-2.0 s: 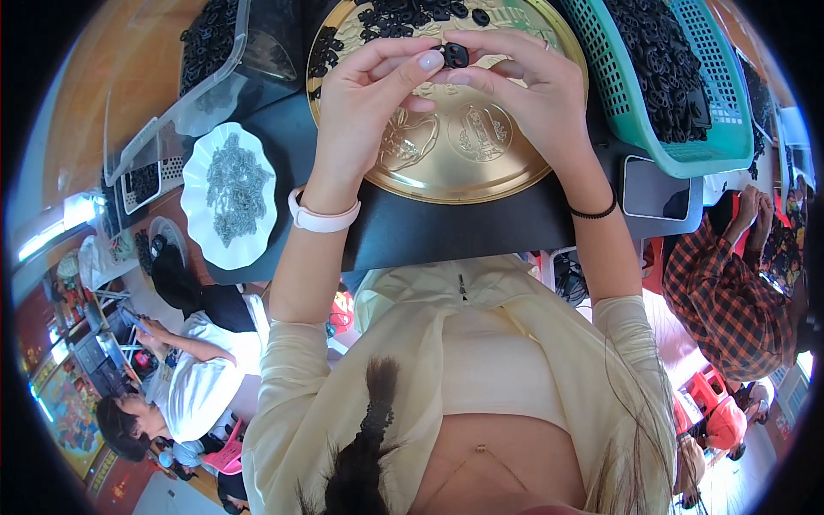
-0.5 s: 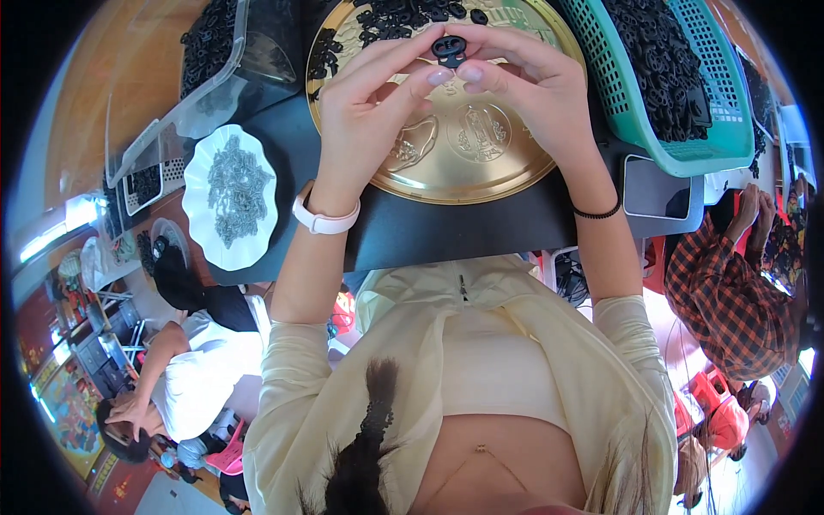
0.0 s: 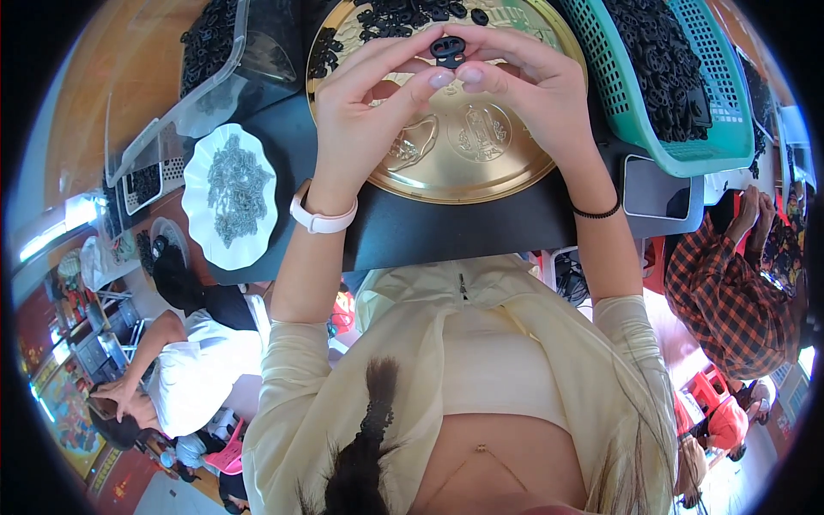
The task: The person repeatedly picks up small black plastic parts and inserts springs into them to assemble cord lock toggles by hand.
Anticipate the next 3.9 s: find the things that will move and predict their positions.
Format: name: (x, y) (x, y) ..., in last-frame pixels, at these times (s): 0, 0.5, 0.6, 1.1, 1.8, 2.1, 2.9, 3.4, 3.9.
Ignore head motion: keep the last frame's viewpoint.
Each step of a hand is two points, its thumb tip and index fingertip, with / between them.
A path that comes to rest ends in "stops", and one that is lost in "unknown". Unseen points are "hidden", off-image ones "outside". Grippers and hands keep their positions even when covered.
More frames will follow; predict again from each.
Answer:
black oval cord lock housing: (447, 46) (445, 49) (445, 49) (449, 51) (452, 40) (449, 48) (452, 47) (443, 52) (419, 36)
left hand: (444, 81)/(438, 33) (443, 81)/(436, 34) (443, 82)/(436, 35) (439, 80)/(436, 44) (438, 65)/(432, 23) (451, 68)/(447, 28) (452, 62)/(448, 37) (439, 62)/(444, 35) (410, 36)/(415, 22)
right hand: (464, 74)/(452, 36) (463, 73)/(450, 37) (463, 74)/(450, 37) (464, 76)/(452, 38) (467, 65)/(461, 23) (474, 52)/(462, 31) (471, 50)/(459, 39) (463, 62)/(462, 52) (482, 57)/(481, 58)

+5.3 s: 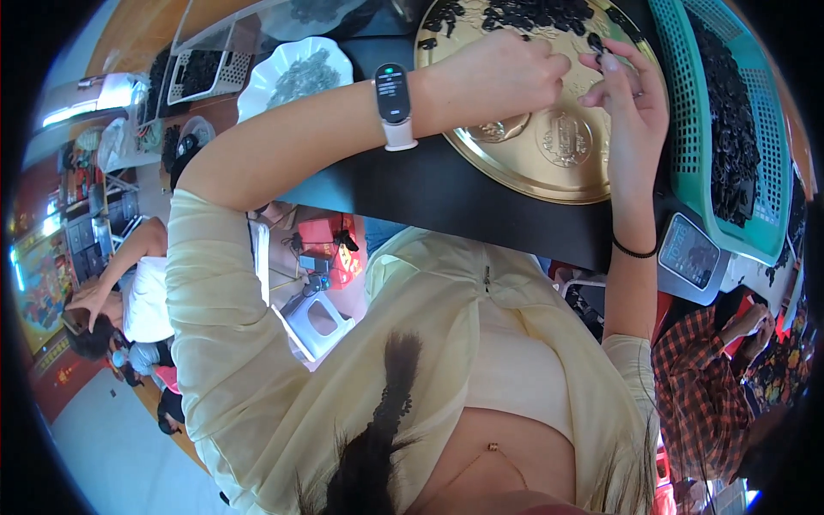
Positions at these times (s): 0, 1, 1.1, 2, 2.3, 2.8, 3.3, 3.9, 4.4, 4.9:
black oval cord lock housing: hidden (558, 44) (556, 43) hidden hidden (570, 47) (563, 52) (569, 56) (581, 64) (579, 65)
black cord lock plunger: (595, 42) (574, 55) (574, 54) hidden hidden (583, 53) (573, 58) hidden hidden hidden
left hand: (529, 89)/(532, 82) (550, 51)/(555, 32) (549, 51)/(553, 33) (611, 72)/(610, 61) (610, 70)/(609, 57) (558, 42)/(567, 35) (550, 42)/(559, 36) (553, 44)/(562, 35) (565, 58)/(576, 46) (565, 66)/(573, 53)
right hand: (608, 63)/(603, 44) (584, 64)/(578, 47) (582, 63)/(575, 46) (631, 69)/(625, 51) (630, 68)/(622, 50) (588, 63)/(580, 44) (580, 67)/(570, 49) (575, 71)/(573, 34) (582, 77)/(578, 31) (575, 76)/(571, 42)

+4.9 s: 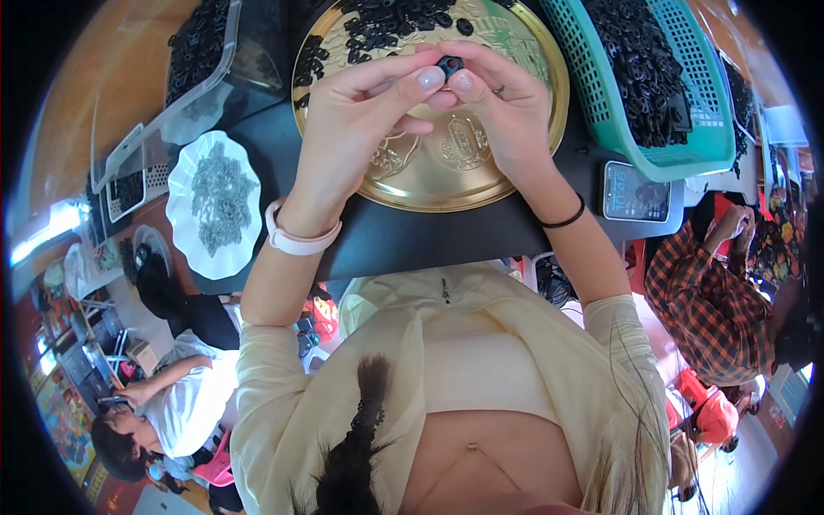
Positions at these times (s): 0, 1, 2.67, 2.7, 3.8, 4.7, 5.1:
black cord lock plunger: hidden hidden (428, 72) (427, 73) (475, 35) (462, 44) (437, 66)
left hand: (431, 77)/(440, 56) (442, 99)/(449, 45) (408, 87)/(388, 66) (408, 87)/(388, 66) (414, 95)/(412, 75) (415, 87)/(417, 87) (415, 77)/(421, 70)
right hand: (449, 79)/(435, 44) (473, 79)/(457, 48) (436, 84)/(429, 65) (436, 85)/(428, 66) (473, 52)/(464, 36) (464, 61)/(461, 43) (447, 78)/(441, 60)

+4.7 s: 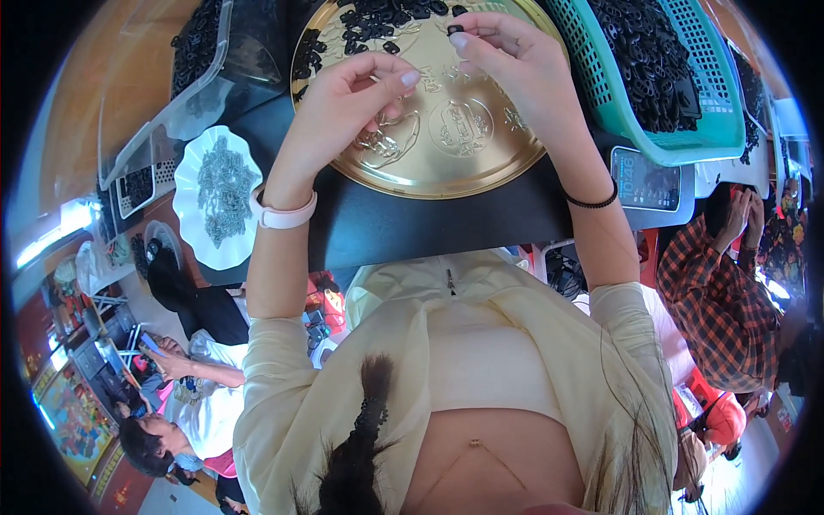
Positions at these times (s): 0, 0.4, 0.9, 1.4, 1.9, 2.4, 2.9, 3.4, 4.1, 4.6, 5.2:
black cord lock plunger: (456, 30) (431, 52) (431, 54) (427, 51) hidden hidden hidden hidden (453, 45) (437, 54) (491, 13)
small metal spring: (420, 73) (420, 56) (421, 58) (418, 54) hidden hidden hidden hidden hidden (430, 49) hidden
left hand: (409, 74)/(414, 74) (408, 64)/(416, 57) (410, 66)/(416, 62) (409, 63)/(413, 58) (442, 37)/(440, 29) (449, 61)/(434, 49) (434, 52)/(436, 45) (454, 53)/(439, 47) (408, 68)/(401, 69) (419, 56)/(419, 58) (454, 12)/outside
right hand: (458, 46)/(456, 28) (442, 64)/(435, 46) (439, 66)/(437, 48) (436, 65)/(431, 50) (479, 32)/(472, 20) (478, 36)/(468, 27) (475, 39)/(465, 28) (473, 42)/(465, 30) (460, 44)/(448, 33) (449, 56)/(443, 43) (500, 15)/(493, 6)

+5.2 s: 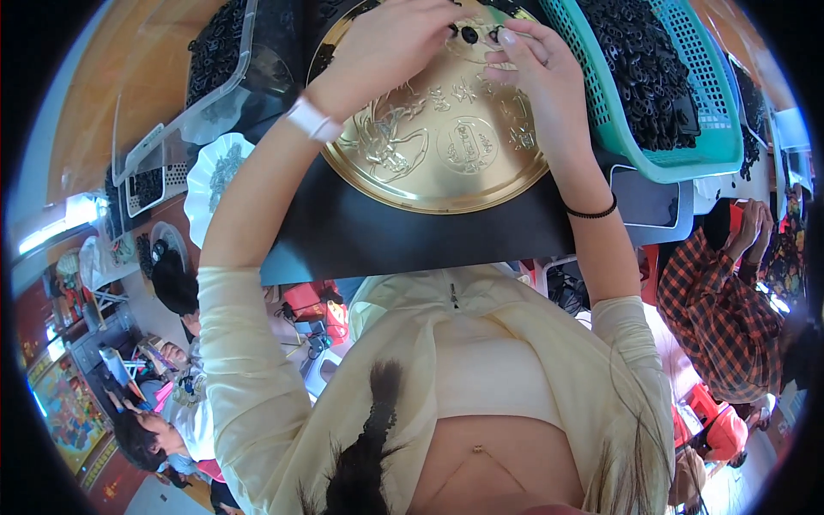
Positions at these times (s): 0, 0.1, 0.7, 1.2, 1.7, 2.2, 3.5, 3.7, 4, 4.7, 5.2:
black cord lock plunger: (497, 35) (503, 32) (470, 44) (459, 54) (454, 59) (452, 61) hidden hidden hidden hidden hidden
black oval cord lock housing: (469, 35) (473, 37) (418, 39) (419, 43) (434, 52) (438, 57) (448, 50) (651, 13) hidden hidden hidden
black cord lock plunger: hidden hidden hidden hidden hidden hidden hidden (404, 66) (404, 66) (436, 62) (435, 87)
small metal spring: hidden hidden hidden hidden hidden hidden hidden hidden hidden (394, 109) (412, 82)
left hand: (462, 34)/(472, 20) (469, 36)/(482, 22) (420, 56)/(421, 40) (406, 61)/(403, 33) (415, 69)/(412, 39) (429, 69)/(433, 45) (408, 55)/(417, 39) (361, 49)/(368, 35) (372, 82)/(376, 64) (383, 109)/(384, 98) (403, 90)/(402, 80)
right hand: (505, 37)/(499, 28) (512, 34)/(504, 25) (487, 46)/(478, 31) (474, 57)/(465, 42) (468, 65)/(461, 48) (461, 68)/(455, 50) (458, 66)/(445, 26) (638, 36)/(645, 3) (602, 28)/outside (443, 58)/(429, 57) (443, 78)/(437, 69)

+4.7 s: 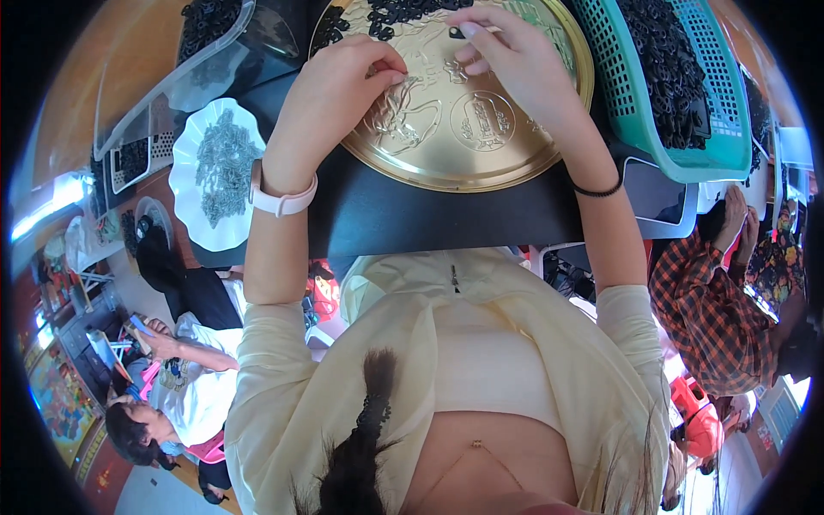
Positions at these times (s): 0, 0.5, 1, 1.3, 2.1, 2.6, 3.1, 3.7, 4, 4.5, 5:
black cord lock plunger: (457, 32) (456, 58) (455, 65) (456, 68) (462, 70) (491, 35) (504, 27) (486, 23) stops
black oval cord lock housing: hidden hidden hidden hidden hidden hidden outside (450, 21) (455, 23) (455, 22) (461, 17)
small metal spring: (407, 77) (431, 50) (445, 62) (447, 65) (458, 63) hidden hidden hidden hidden hidden hidden
left hand: (396, 76)/(396, 65) (422, 57)/(420, 47) (438, 70)/(427, 56) (437, 71)/(421, 55) (450, 74)/(442, 68) (448, 27)/(447, 16) outside (442, 24)/(443, 7) (446, 28)/(449, 9) (439, 26)/(448, 8) (446, 26)/(449, 15)
right hand: (467, 29)/(450, 27) (467, 49)/(459, 39) (463, 56)/(464, 44) (463, 58)/(464, 45) (463, 60)/(468, 42) (493, 27)/(492, 19) (518, 15)/(502, 8) (492, 34)/(486, 4) (489, 38)/(483, 11) (493, 36)/(486, 27) (497, 36)/(490, 24)

